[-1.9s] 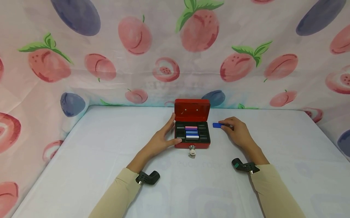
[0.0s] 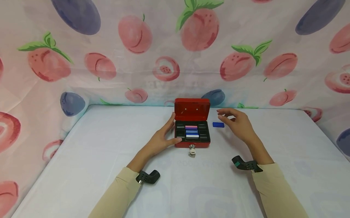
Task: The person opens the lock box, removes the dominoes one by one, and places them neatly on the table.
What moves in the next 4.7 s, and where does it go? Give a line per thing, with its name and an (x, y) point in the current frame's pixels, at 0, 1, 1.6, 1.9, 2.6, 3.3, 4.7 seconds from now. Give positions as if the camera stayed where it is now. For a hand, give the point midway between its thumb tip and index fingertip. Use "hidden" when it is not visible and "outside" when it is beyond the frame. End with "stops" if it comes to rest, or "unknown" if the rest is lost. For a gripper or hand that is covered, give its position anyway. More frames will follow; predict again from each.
pink domino: (191, 127) (191, 127) (191, 127) (191, 127) (190, 126) (190, 127) (196, 120)
right hand: (218, 114) (196, 124) (194, 126) (193, 127) (193, 126) (192, 127) (198, 118)

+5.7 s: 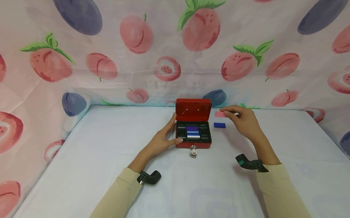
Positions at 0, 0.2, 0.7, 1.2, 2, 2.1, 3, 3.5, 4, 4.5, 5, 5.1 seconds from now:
pink domino: (220, 114) (225, 114) (231, 119) (232, 125) stops
right hand: (223, 111) (227, 112) (234, 116) (235, 122) stops

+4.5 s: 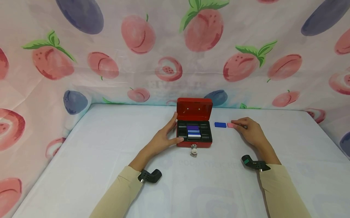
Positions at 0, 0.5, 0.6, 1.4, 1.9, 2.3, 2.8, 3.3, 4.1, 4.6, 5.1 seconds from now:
right hand: (233, 124) (234, 123) (234, 122) (229, 114) (217, 117) (206, 122) (198, 126) (195, 127) (194, 128) (194, 127) (195, 123)

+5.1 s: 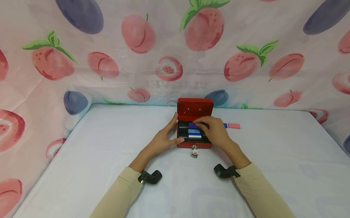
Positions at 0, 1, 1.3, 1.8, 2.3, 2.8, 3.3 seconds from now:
purple domino: (194, 126) (212, 115) (219, 111) (224, 119) (222, 128) (221, 131) (221, 131)
right hand: (196, 124) (214, 113) (222, 110) (227, 118) (225, 128) (225, 130) (225, 131)

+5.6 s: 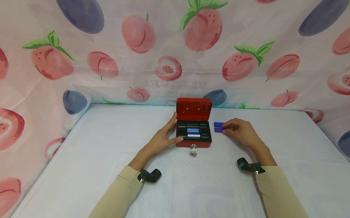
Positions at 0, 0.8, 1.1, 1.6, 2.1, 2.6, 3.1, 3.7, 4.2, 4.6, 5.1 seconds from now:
right hand: (224, 129) (225, 125) (225, 122) (222, 119) (217, 118) (210, 120) (201, 125) (195, 128) stops

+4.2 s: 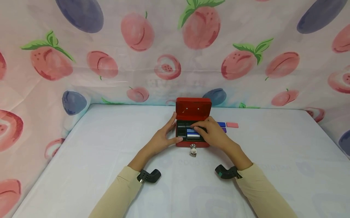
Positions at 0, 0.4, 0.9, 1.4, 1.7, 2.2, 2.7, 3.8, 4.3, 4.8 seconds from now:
light blue domino: (191, 130) (191, 130) (191, 130) (191, 130) (191, 130) (192, 129) (192, 129) (200, 121) (206, 116) (216, 116)
right hand: (194, 129) (193, 128) (193, 127) (192, 127) (193, 129) (194, 130) (194, 129) (201, 120) (207, 118) (217, 116)

